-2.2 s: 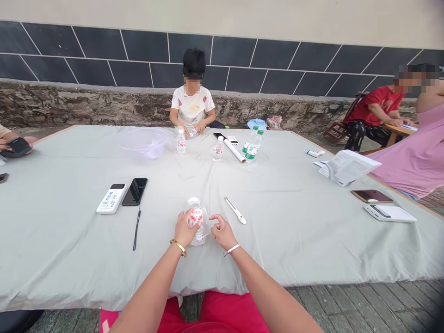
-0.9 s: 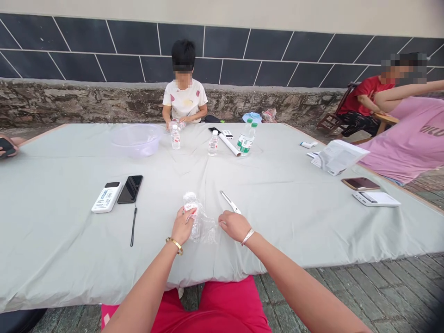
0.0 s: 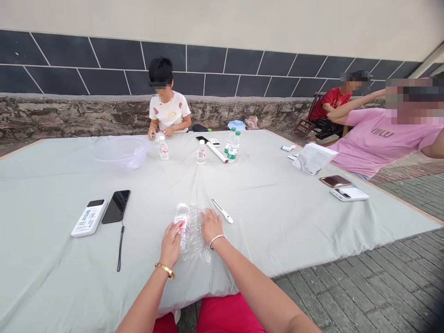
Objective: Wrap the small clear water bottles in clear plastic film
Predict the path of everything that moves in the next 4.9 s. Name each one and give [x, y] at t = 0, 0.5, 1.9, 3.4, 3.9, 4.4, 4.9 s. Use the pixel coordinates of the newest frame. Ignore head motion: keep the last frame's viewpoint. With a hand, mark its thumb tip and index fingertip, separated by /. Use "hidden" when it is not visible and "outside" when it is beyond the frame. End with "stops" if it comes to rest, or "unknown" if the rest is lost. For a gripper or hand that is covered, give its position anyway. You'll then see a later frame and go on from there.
small clear water bottle with red label: [180, 228] [170, 228] [171, 228] [168, 229] [183, 224] [197, 200] [206, 160]
clear plastic film sheet: [194, 235] [188, 229] [188, 228] [178, 224] [169, 226] [177, 231] [173, 238]
left hand: [177, 231]/[182, 222] [162, 231]/[162, 221] [160, 232]/[163, 240] [148, 225]/[147, 232] [138, 228]/[137, 234] [153, 228]/[152, 232] [147, 242]/[150, 240]
right hand: [202, 221]/[199, 212] [187, 232]/[190, 220] [170, 225]/[177, 212] [169, 230]/[171, 218] [179, 223]/[189, 205] [194, 203]/[193, 194] [201, 163]/[211, 158]

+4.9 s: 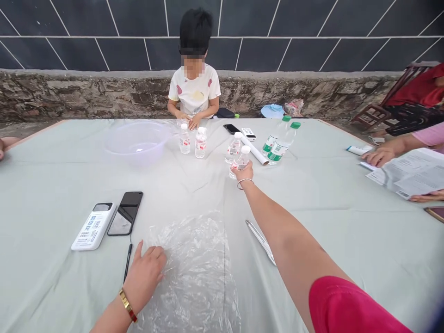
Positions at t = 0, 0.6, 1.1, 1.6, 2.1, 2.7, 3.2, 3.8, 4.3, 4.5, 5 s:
small clear water bottle with red label: [201, 142] [201, 142] [201, 142] [201, 142] [201, 142] [203, 148] [197, 247] [194, 258] [190, 257] [192, 256] [195, 256]
clear plastic film sheet: [191, 273] [175, 307] [187, 297] [190, 277] [146, 181] [136, 151] hidden hidden hidden hidden hidden
clear plastic film sheet: [201, 145] [201, 145] [201, 145] [201, 145] [201, 145] [203, 150] [197, 253] [195, 267] [192, 268] [193, 268] [198, 268]
white utility knife: [261, 240] [261, 240] [261, 240] [261, 240] [261, 240] [261, 240] [261, 240] [246, 235] [226, 310] [246, 255] [253, 239]
left hand: [157, 273]/[160, 272] [161, 307]/[161, 292] [186, 263]/[182, 266] [198, 270]/[188, 276] [148, 181]/[145, 180] [140, 151]/[132, 151] [198, 241]/[196, 238] [183, 247]/[181, 237] [178, 248]/[181, 240] [181, 246]/[180, 239] [183, 245]/[182, 240]
right hand: [233, 167]/[247, 160] [210, 297]/[209, 303] [199, 330]/[201, 332] [197, 285]/[192, 295] [206, 196]/[201, 191] [196, 159]/[205, 156] [190, 258]/[194, 251] [246, 239]/[245, 242] [232, 309]/[242, 331] [252, 264]/[251, 272] [199, 238]/[202, 249]

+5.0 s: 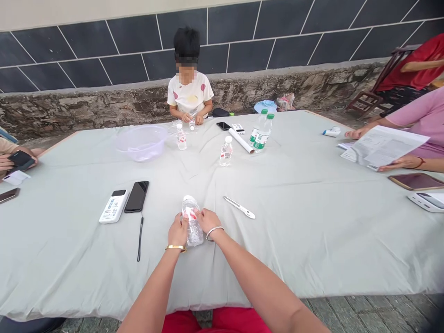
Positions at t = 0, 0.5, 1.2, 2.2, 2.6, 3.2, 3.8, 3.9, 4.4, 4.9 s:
small clear water bottle with red label: [192, 220] [189, 224] [192, 224] [172, 223] [177, 221] [180, 222] [181, 220] [174, 219] [191, 218] [207, 197]
clear plastic film sheet: [194, 225] [196, 227] [194, 231] [192, 230] [195, 226] [195, 225] [187, 220] [187, 220] [191, 225] [176, 227]
left hand: [183, 214]/[183, 213] [184, 217]/[181, 215] [194, 222]/[187, 209] [162, 219]/[166, 225] [163, 222]/[165, 228] [161, 215]/[164, 224] [160, 217]/[157, 215] [158, 217]/[155, 207] [178, 225]/[175, 212] [145, 234]/[150, 237]
right hand: [196, 209]/[199, 219] [208, 215]/[209, 220] [197, 225]/[198, 209] [180, 217]/[183, 211] [172, 223]/[183, 204] [177, 222]/[188, 205] [187, 220]/[197, 202] [187, 217]/[195, 200] [184, 219]/[190, 199] [199, 204]/[212, 179]

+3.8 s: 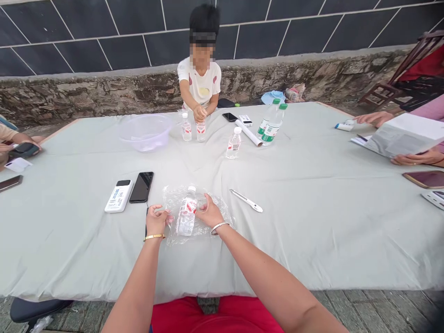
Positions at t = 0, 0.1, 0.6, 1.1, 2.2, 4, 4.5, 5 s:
small clear water bottle with red label: [187, 212] [180, 211] [197, 211] [214, 189] [206, 104] stops
small clear water bottle with red label: [201, 129] [201, 129] [201, 129] [201, 129] [201, 129] [200, 123] [196, 147] [198, 194]
clear plastic film sheet: [194, 213] [194, 213] [199, 218] [182, 219] [188, 226] hidden hidden hidden
clear plastic film sheet: [201, 130] [201, 130] [201, 130] [201, 130] [201, 130] [201, 125] [197, 149] [200, 198]
left hand: [166, 209]/[163, 207] [164, 209]/[161, 198] [184, 217]/[181, 204] [152, 225]/[156, 228] [184, 217]/[182, 217] [155, 139]/[150, 134] [171, 186]/[171, 179] [203, 205]/[192, 192]
right hand: [194, 212]/[203, 195] [194, 210]/[201, 192] [191, 211]/[196, 191] [207, 197]/[220, 172] [189, 231]/[187, 228] [198, 139]/[210, 132] [196, 168]/[204, 158] [215, 204]/[217, 192]

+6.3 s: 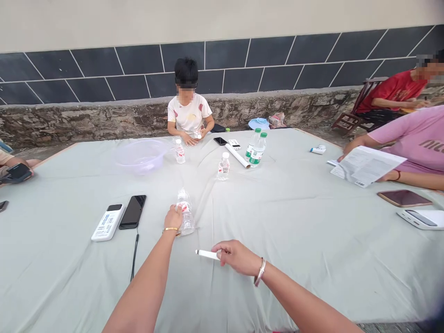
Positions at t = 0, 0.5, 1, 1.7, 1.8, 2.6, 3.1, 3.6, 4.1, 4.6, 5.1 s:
small clear water bottle with red label: [185, 212] [187, 217] [186, 230] [184, 234] [184, 233] [183, 233] [183, 236] [183, 234] [168, 241] [161, 242] [165, 243]
clear plastic film sheet: [186, 216] [189, 222] [191, 234] [190, 233] [191, 234] [187, 242] [191, 246] [185, 243] [182, 243] [189, 241] [200, 241]
white utility knife: [212, 255] [239, 219] stops
left hand: [179, 204]/[176, 206] [187, 217]/[186, 221] [183, 229]/[179, 218] [178, 231]/[176, 222] [180, 228]/[175, 222] [183, 229]/[177, 226] [179, 230]/[174, 221] [190, 238]/[182, 221] [171, 238]/[159, 227] [166, 241]/[153, 229] [159, 238]/[160, 231]
right hand: [219, 248]/[210, 250] [205, 215]/[208, 210] [204, 217]/[201, 223] [201, 216]/[201, 221] [202, 218]/[202, 221] [197, 260]/[191, 257] [214, 256]/[209, 261] [184, 238]/[186, 220] [190, 244]/[191, 231] [209, 241]/[208, 229] [173, 238]/[179, 221]

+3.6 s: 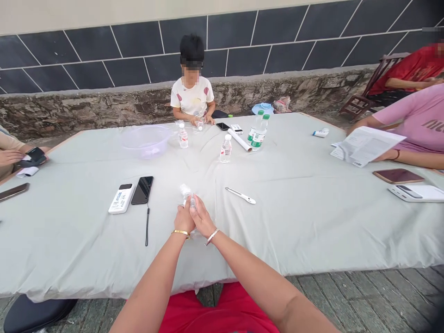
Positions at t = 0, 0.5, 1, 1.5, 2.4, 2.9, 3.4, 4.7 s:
small clear water bottle with red label: [191, 207] [178, 214] [172, 214] [175, 215] [186, 212] [201, 209] [210, 198] [221, 179]
clear plastic film sheet: [194, 215] [190, 216] [196, 214] [206, 214] [203, 214] [187, 219] [192, 220] [199, 228]
left hand: [197, 211]/[189, 197] [181, 211]/[169, 203] [176, 213]/[163, 205] [170, 210]/[170, 207] [174, 205]/[174, 212] [168, 204]/[168, 212] [176, 220]/[175, 222] [193, 211]/[194, 222]
right hand: [192, 208]/[194, 195] [197, 217]/[197, 207] [214, 215]/[213, 205] [183, 209]/[188, 197] [180, 221]/[186, 201] [198, 209]/[206, 191] [207, 204]/[214, 183] [198, 218]/[197, 218]

